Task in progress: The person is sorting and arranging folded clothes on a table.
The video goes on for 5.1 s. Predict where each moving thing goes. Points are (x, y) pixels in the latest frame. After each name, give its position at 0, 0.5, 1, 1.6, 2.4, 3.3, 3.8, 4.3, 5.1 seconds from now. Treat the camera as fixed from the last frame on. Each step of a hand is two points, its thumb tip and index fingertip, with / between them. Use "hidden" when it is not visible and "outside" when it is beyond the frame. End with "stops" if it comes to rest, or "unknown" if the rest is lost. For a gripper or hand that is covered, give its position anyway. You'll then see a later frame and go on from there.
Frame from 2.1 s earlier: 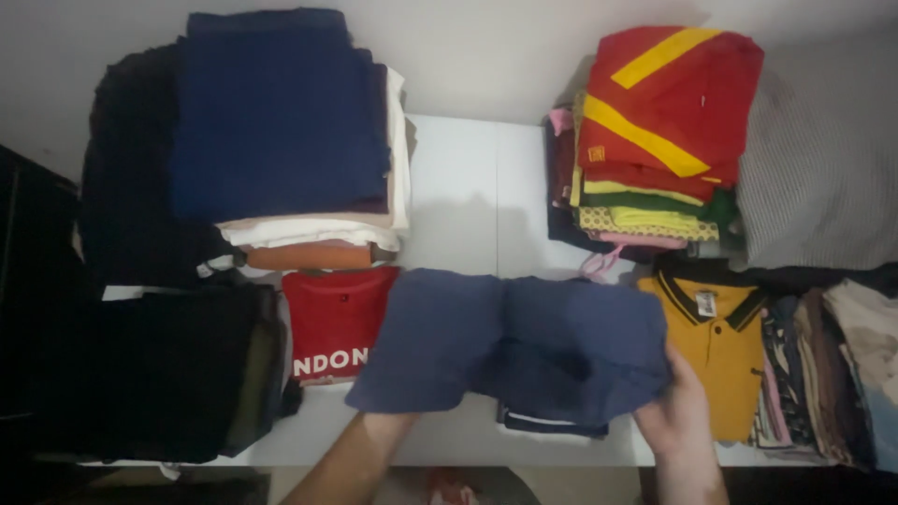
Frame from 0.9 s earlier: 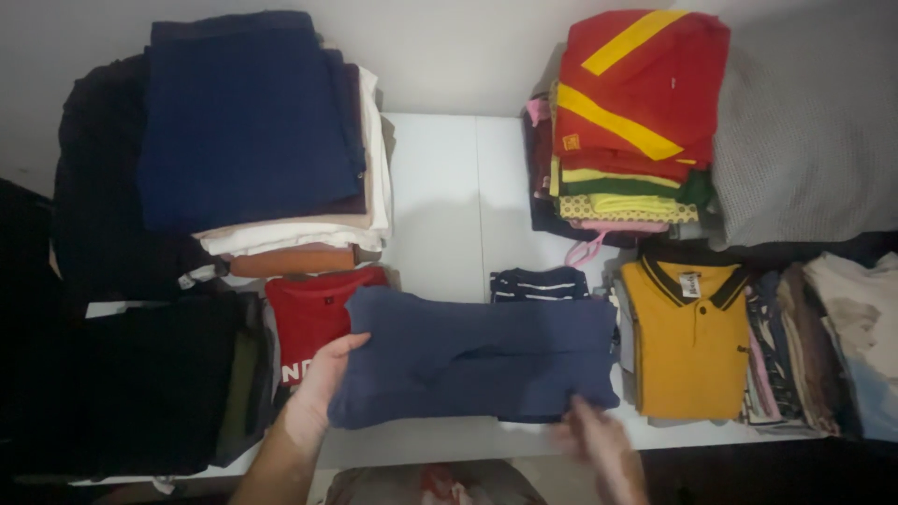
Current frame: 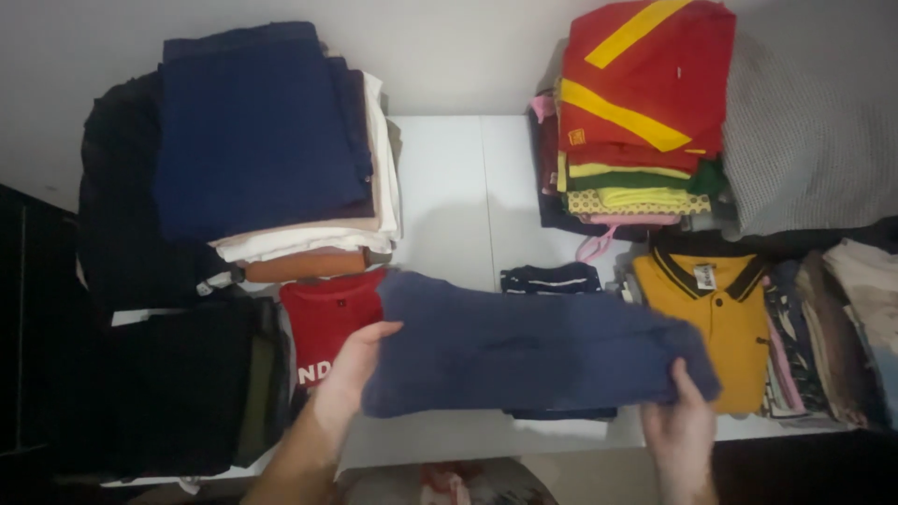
slate blue shirt: (526, 351) (482, 352) (517, 352) (523, 358) (346, 315) (344, 318) (332, 327) stops
mustard yellow polo shirt: (713, 330) (713, 330) (713, 330) (713, 330) (713, 330) (713, 330) (713, 330) (710, 326) (534, 345)
left hand: (398, 326)/(431, 330) (415, 335)/(442, 340) (481, 333)/(499, 338) (522, 330)/(516, 294) (298, 326)/(283, 311) (349, 322)/(313, 280) (497, 362)/(494, 314) (583, 367)/(574, 355) (499, 306)/(516, 304)
right hand: (663, 373)/(660, 353) (510, 400)/(506, 333) (525, 380)/(519, 343) (541, 405)/(576, 384) (383, 290)/(397, 259) (353, 351)/(356, 298) (702, 383)/(723, 380) (733, 367)/(734, 349) (554, 410)/(552, 405)

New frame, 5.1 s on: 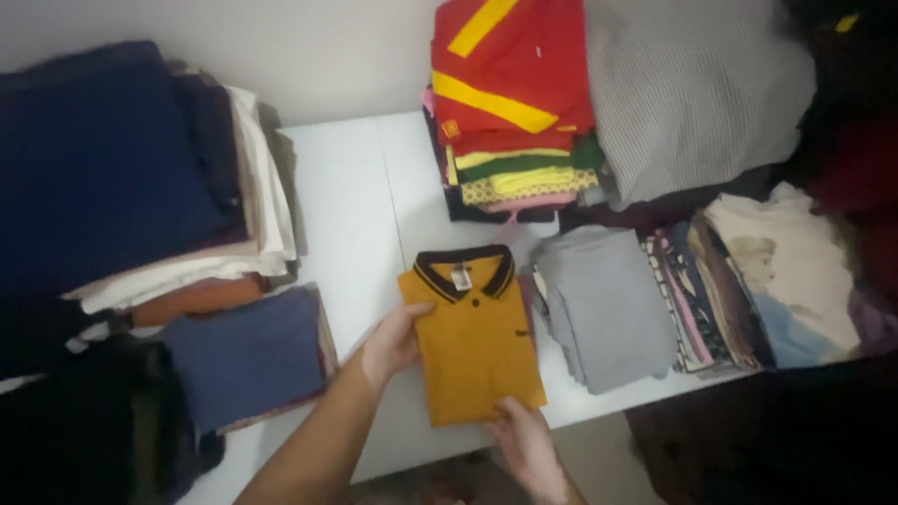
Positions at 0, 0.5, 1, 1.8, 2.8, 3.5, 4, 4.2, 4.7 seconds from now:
mustard yellow polo shirt: (473, 337) (475, 337) (494, 341) (479, 341) (373, 305) (377, 298) stops
folded light gray garment: (603, 306) (603, 306) (603, 306) (603, 306) (606, 315) (621, 280) (570, 305) (510, 333) (506, 328)
folded cream garment: hidden hidden hidden hidden hidden (634, 307) (634, 307) (634, 307) (617, 297)
left hand: (433, 302)/(453, 298) (429, 301)/(418, 297) (445, 311)/(425, 285) (471, 378)/(430, 359) (437, 341)/(424, 301) (536, 340)/(539, 316) (530, 294)/(562, 297) (481, 311)/(497, 316) (482, 309)/(472, 305)
right hand: (506, 398)/(505, 393) (520, 329)/(532, 308) (522, 321)/(532, 300) (532, 345)/(538, 326) (567, 346)/(605, 313) (629, 323)/(635, 309) (565, 357)/(557, 317) (494, 383)/(483, 337) (583, 335)/(599, 292)

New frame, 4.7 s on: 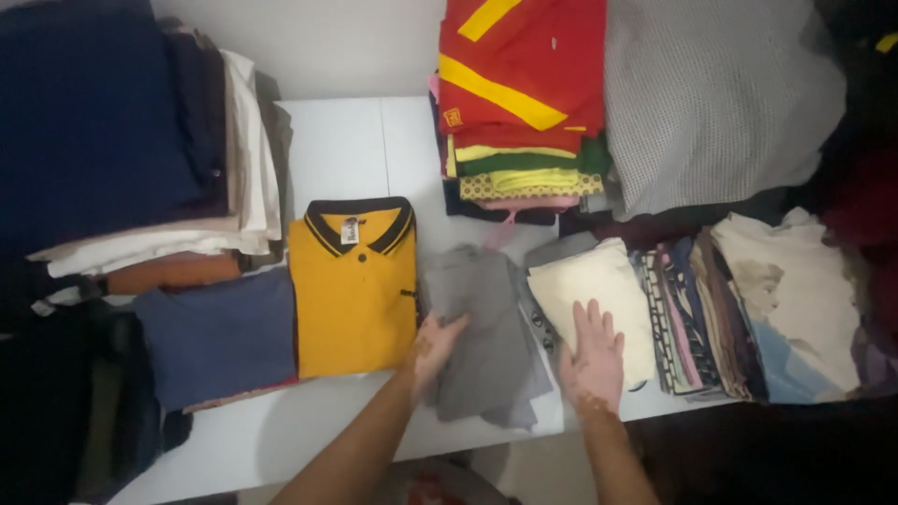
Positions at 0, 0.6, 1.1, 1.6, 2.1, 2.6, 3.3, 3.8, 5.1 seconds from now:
folded light gray garment: (484, 337) (467, 288) stops
folded cream garment: (593, 311) (615, 307) (487, 297) (341, 190) (351, 136) (322, 87) (233, 215) (213, 309) (187, 282)
left hand: (461, 315)/(452, 311) (525, 347)/(498, 313) (478, 304)/(499, 313) (340, 181)/(387, 187) (348, 139)/(348, 143) (335, 117)/(327, 101) (357, 267)/(390, 251) (302, 252)/(351, 233) (331, 284)/(348, 259)
right hand: (562, 349)/(580, 305) (633, 321)/(634, 300) (479, 358)/(488, 312) (505, 300)/(516, 281) (500, 301)/(505, 285) (465, 276)/(472, 249) (388, 271)/(411, 235) (431, 302)/(429, 282) (427, 253)/(432, 249)

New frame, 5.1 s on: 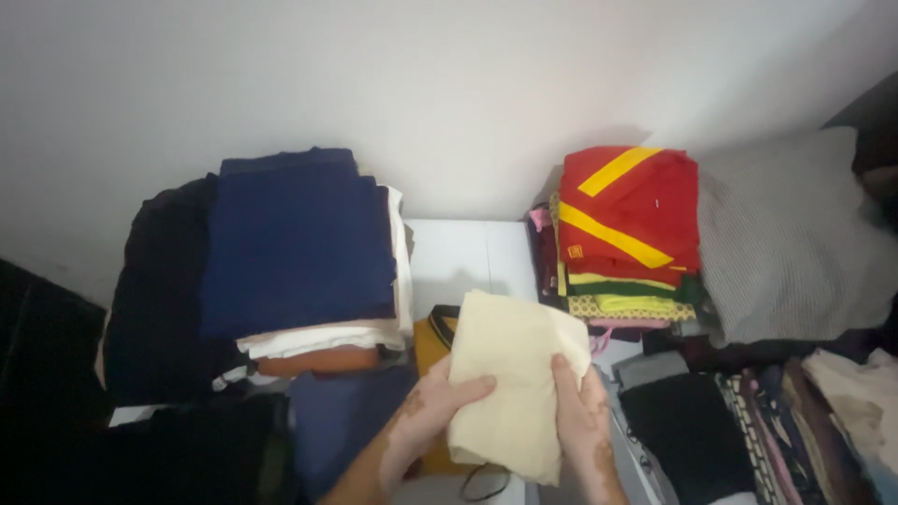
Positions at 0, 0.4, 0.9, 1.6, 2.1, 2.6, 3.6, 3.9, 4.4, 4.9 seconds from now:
folded cream garment: (514, 382) (522, 344) (504, 228) (496, 238) (536, 262) stops
small plain black garment: (685, 432) (685, 432) (685, 432) (685, 432) (703, 425) (646, 412) (505, 231) stops
small gray shorts: (651, 369) (651, 369) (651, 369) (651, 369) (651, 369) (651, 369) (659, 427) (664, 434) (682, 424) (572, 362)
left hand: (490, 380)/(489, 357) (483, 420)/(497, 365) (476, 276)/(465, 228) (506, 281)/(494, 250) (636, 462)/(632, 444) (611, 416)/(622, 434) (455, 255)/(410, 235) (544, 389)/(515, 349) (610, 473)/(613, 479) (528, 313)/(551, 321)
right hand: (559, 359)/(556, 354) (557, 333)/(554, 328) (555, 309)/(554, 307) (624, 466)/(651, 429) (711, 446)/(720, 443) (599, 471)/(616, 434) (677, 480)/(709, 499) (688, 482)/outside (724, 471)/(728, 461) unknown

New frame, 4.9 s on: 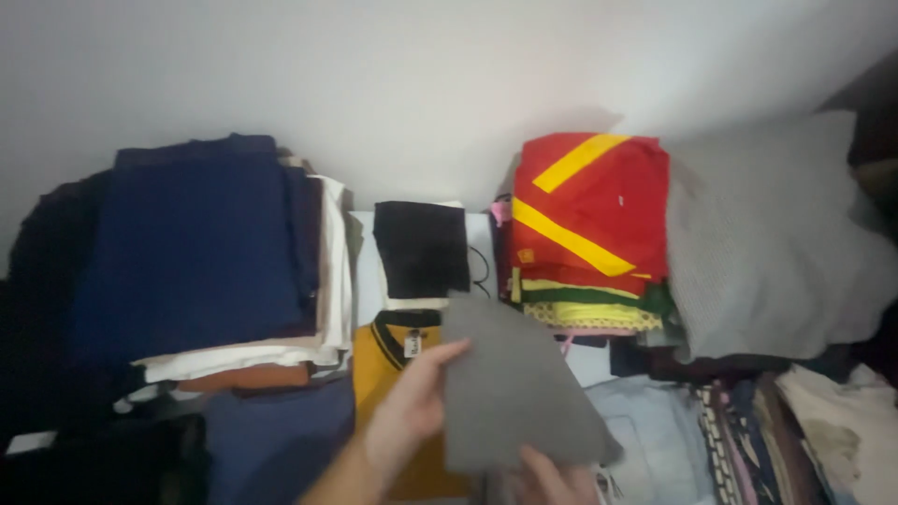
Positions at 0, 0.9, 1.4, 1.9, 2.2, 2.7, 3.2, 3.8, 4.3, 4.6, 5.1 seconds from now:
small gray shorts: (516, 390) (395, 208) stops
light blue denim garment: (648, 438) (618, 450) (536, 439) (457, 452) (402, 325) (399, 255) (404, 278) stops
cream princess print shirt: (839, 438) (839, 438) (839, 438) (839, 438) (839, 438) (839, 438) (835, 488) outside (622, 481) (585, 465) (609, 483)
left hand: (465, 339)/(493, 345) (400, 278)/(357, 252) (485, 441)/(528, 443) (412, 447)/(435, 434) (371, 313)/(384, 297) (374, 280)/(355, 234) (518, 416)/(506, 359) outside (576, 437)/(588, 442) (560, 453)/(548, 429) outside/(612, 478)

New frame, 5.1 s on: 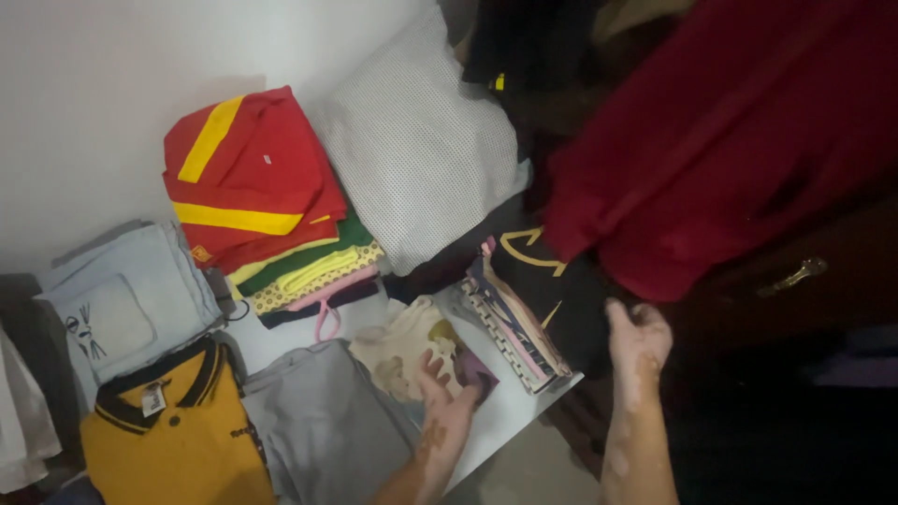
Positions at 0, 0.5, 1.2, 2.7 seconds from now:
black shirt with gold trim: (558, 292) (573, 299) (589, 283) (171, 502)
left hand: (473, 385)/(425, 352) (483, 413)/(440, 374) (526, 400)/(501, 368) outside/(316, 478)
right hand: (610, 306)/(634, 316) (632, 316)/(664, 335) (665, 305)/(652, 303) outside

